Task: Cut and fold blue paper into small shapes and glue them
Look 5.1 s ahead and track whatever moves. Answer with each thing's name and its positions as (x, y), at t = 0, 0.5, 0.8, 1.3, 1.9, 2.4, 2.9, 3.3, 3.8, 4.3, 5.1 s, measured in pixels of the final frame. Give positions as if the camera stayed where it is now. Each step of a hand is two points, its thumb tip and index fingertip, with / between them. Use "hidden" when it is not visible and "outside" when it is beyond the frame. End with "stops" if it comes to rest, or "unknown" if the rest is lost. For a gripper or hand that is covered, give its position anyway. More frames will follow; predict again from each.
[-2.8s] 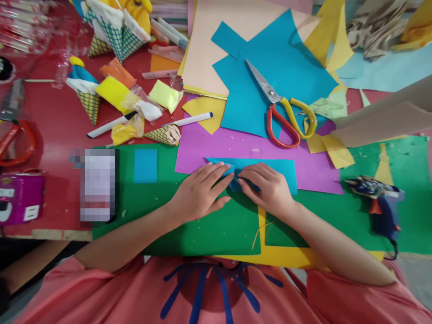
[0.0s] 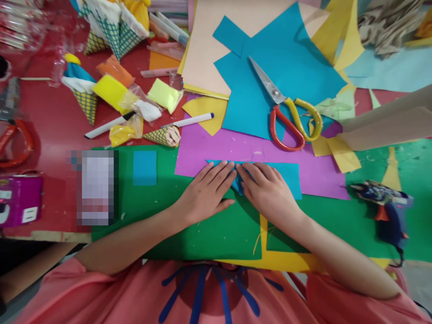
blue paper strip: (263, 178) (263, 178) (263, 179) (262, 179) (262, 179) (262, 178) (261, 176) (261, 176) (261, 177) (261, 179) (241, 122)
left hand: (233, 199)/(236, 172) (232, 198)/(237, 171) (231, 198)/(237, 172) (226, 197)/(233, 174) (219, 198)/(226, 177) (221, 207)/(233, 189) (217, 193)/(225, 181) (206, 174)/(211, 167) (205, 171)/(209, 163) (210, 171)/(209, 160) (214, 165)/(209, 166)
right hand: (244, 182)/(237, 167) (236, 188)/(237, 167) (235, 188)/(237, 167) (236, 188)/(238, 167) (235, 188)/(237, 167) (235, 189)/(238, 167) (233, 198)/(228, 189) (238, 200)/(232, 193) (241, 206)/(235, 197) (240, 185)/(241, 161) (266, 179)/(281, 148)

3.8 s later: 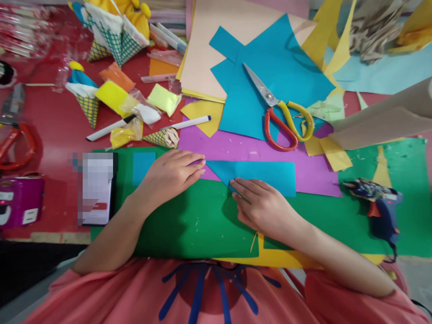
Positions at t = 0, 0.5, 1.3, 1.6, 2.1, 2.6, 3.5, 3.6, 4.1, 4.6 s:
blue paper strip: (257, 176) (256, 178) (235, 123) (234, 146) (228, 152) (233, 174) (229, 191) stops
left hand: (203, 171)/(207, 163) (207, 171)/(207, 160) (211, 164)/(206, 165) (235, 179)/(232, 167) (230, 174)/(234, 175) (227, 185)/(226, 191) (223, 177)/(228, 162) (226, 174)/(228, 163) (226, 169)/(228, 164) (224, 163)/(228, 163)
right hand: (237, 204)/(232, 196) (236, 184)/(237, 161) (260, 176)/(272, 146) (245, 164)/(245, 154) (237, 174)/(238, 150) (241, 186)/(239, 169) (236, 175)/(236, 171) (236, 175)/(235, 169) (238, 172)/(237, 167) (239, 170)/(237, 167)

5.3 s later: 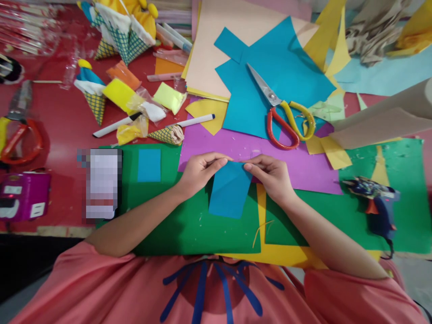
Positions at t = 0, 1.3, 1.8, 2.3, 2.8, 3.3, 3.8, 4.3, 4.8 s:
blue paper strip: (229, 188) (228, 188) (230, 185) (234, 176) (235, 179) (235, 191) (235, 196) (235, 189) (232, 199)
left hand: (229, 160)/(231, 160) (229, 157)/(228, 159) (229, 158)/(228, 153) (229, 161)/(227, 142) (230, 166)/(232, 147) (232, 180)/(243, 161) (233, 184)/(247, 169) (231, 178)/(240, 157) (232, 175)/(227, 182)
right hand: (243, 165)/(243, 166) (244, 162)/(247, 167) (249, 159)/(253, 166) (257, 152)/(262, 161) (256, 155)/(257, 162) (251, 166)/(252, 169) (250, 170)/(250, 172) (249, 165)/(248, 169) (241, 177)/(241, 182)

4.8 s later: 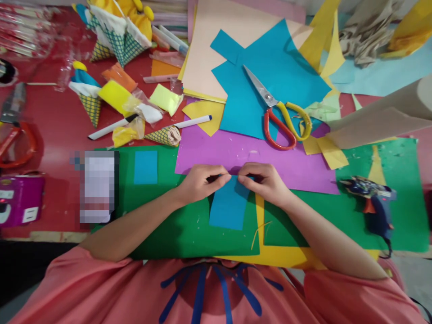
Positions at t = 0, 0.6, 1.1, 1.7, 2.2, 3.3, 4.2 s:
scissors with red and yellow handles: (275, 109) (275, 109) (275, 109) (275, 109) (276, 109) (326, 185) (306, 189)
blue paper strip: (229, 201) (227, 191) (229, 182) (225, 183) (222, 183) (223, 178) (225, 187)
left hand: (229, 176)/(225, 183) (223, 162)/(211, 175) (221, 168)/(221, 149) (222, 166)/(230, 160) (223, 165)/(230, 160) (221, 167)/(226, 153) (226, 177)/(232, 164)
right hand: (238, 178)/(239, 184) (242, 175)/(238, 156) (245, 165)/(243, 160) (269, 137)/(264, 127) (267, 126)/(272, 99) (311, 196)/(312, 176) (298, 204)/(289, 180)

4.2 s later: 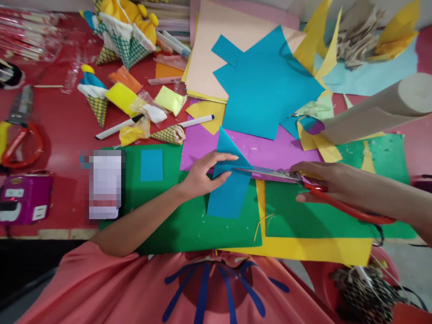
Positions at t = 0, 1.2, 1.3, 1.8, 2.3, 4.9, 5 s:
scissors with red and yellow handles: (304, 181) (303, 180) (303, 180) (304, 180) (304, 180) (296, 180) (295, 180)
right hand: (296, 195)/(287, 174) (296, 193)/(286, 173) (295, 193)/(285, 172) (295, 193)/(285, 173) (297, 194)/(286, 174) (291, 195)/(281, 178) (291, 196)/(280, 178)

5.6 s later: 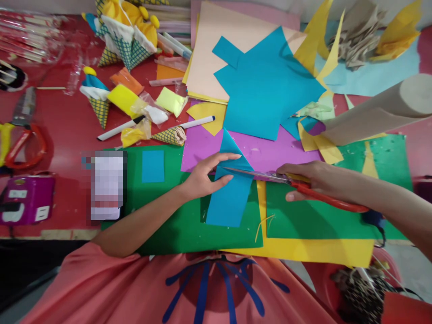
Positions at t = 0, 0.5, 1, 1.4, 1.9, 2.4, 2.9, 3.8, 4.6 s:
scissors with red and yellow handles: (288, 181) (284, 180) (282, 179) (295, 138) (279, 109) stops
blue paper strip: (229, 187) (230, 187) (230, 187) (225, 176) (226, 180) (225, 178) (224, 167) stops
blue paper square folded into a triangle: hidden hidden hidden (208, 133) (217, 138) (241, 129) (238, 147) (230, 159) (233, 165)
left hand: (233, 176)/(239, 157) (233, 177)/(240, 158) (233, 177)/(239, 158) (222, 154)/(213, 129) (226, 158)/(222, 133) (225, 157)/(226, 137) (226, 156)/(224, 130) (217, 151)/(222, 148) (228, 161)/(226, 151)
right hand: (284, 196)/(279, 183) (280, 195)/(272, 180) (276, 194)/(272, 179) (284, 147)/(285, 133) (277, 117)/(279, 103) (251, 143)/(254, 134) (254, 151)/(253, 147) (244, 157)/(240, 151) (235, 163)/(241, 166)

